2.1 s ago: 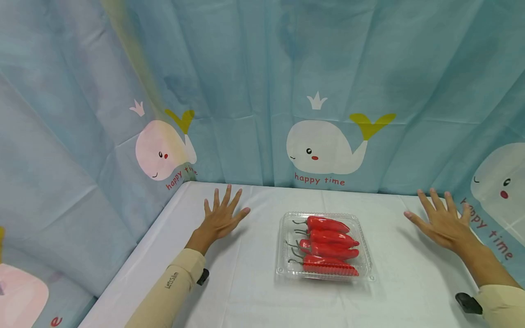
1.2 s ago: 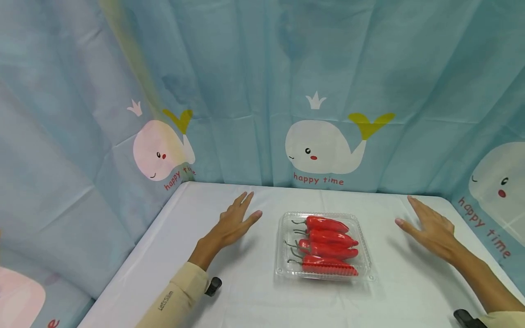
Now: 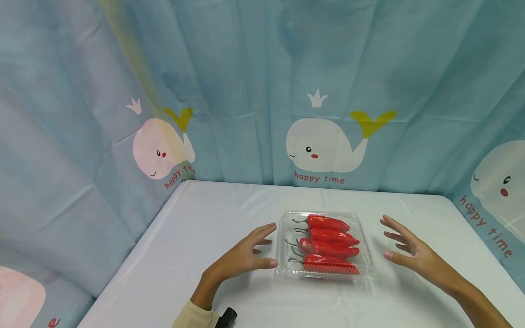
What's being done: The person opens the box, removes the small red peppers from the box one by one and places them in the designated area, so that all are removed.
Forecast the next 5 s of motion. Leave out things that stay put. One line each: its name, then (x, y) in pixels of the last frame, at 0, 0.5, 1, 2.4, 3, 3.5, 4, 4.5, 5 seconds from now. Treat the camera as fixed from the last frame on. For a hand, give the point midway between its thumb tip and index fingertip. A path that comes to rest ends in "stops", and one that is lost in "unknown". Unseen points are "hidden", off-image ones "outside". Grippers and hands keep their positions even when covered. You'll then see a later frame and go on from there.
right hand: (381, 234) (372, 249) (366, 258) (366, 260) (366, 259) (365, 259) (366, 259) (369, 259) (370, 262)

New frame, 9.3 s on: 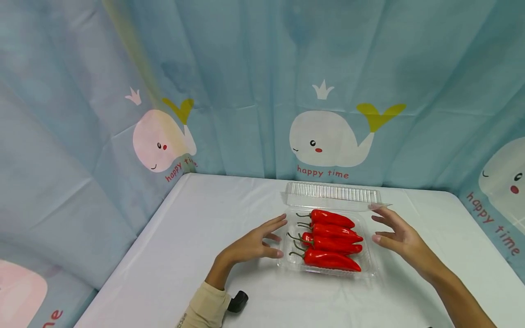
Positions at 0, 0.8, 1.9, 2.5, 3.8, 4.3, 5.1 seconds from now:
right hand: (370, 222) (364, 207) (357, 209) (356, 212) (352, 212) (343, 221) (337, 237)

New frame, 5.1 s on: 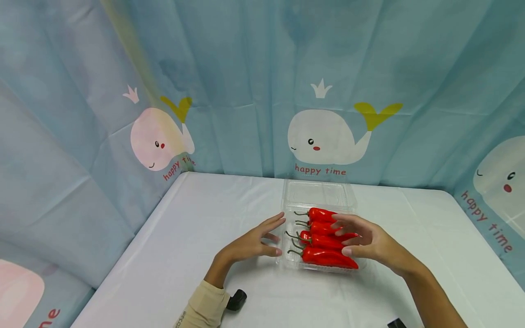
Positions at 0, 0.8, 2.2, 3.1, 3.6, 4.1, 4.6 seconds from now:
small red pepper: (328, 258) (328, 258) (325, 256) (328, 256) (332, 258) (334, 258) (336, 249)
right hand: (335, 235) (331, 244) (325, 251) (331, 251) (334, 255) (333, 256) (337, 248)

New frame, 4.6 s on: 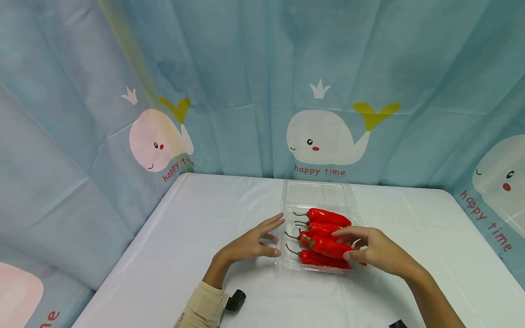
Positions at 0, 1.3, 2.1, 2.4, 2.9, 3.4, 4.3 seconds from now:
small red pepper: (336, 250) (363, 215) (376, 212) (376, 213) (375, 216) (373, 221) (372, 224)
right hand: (336, 248) (366, 213) (378, 210) (379, 212) (377, 218) (375, 223) (376, 226)

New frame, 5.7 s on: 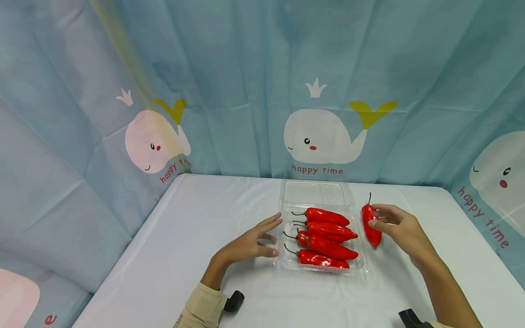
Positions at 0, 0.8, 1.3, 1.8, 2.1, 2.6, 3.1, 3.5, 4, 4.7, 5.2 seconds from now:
small red pepper: (331, 248) (331, 248) (331, 248) (331, 248) (331, 248) (330, 248) (329, 248) (328, 248) (328, 248) (335, 243) (347, 234)
right hand: (368, 214) (347, 224) (338, 234) (332, 239) (328, 242) (323, 245) (322, 246) (322, 246) (322, 248) (329, 239) (343, 226)

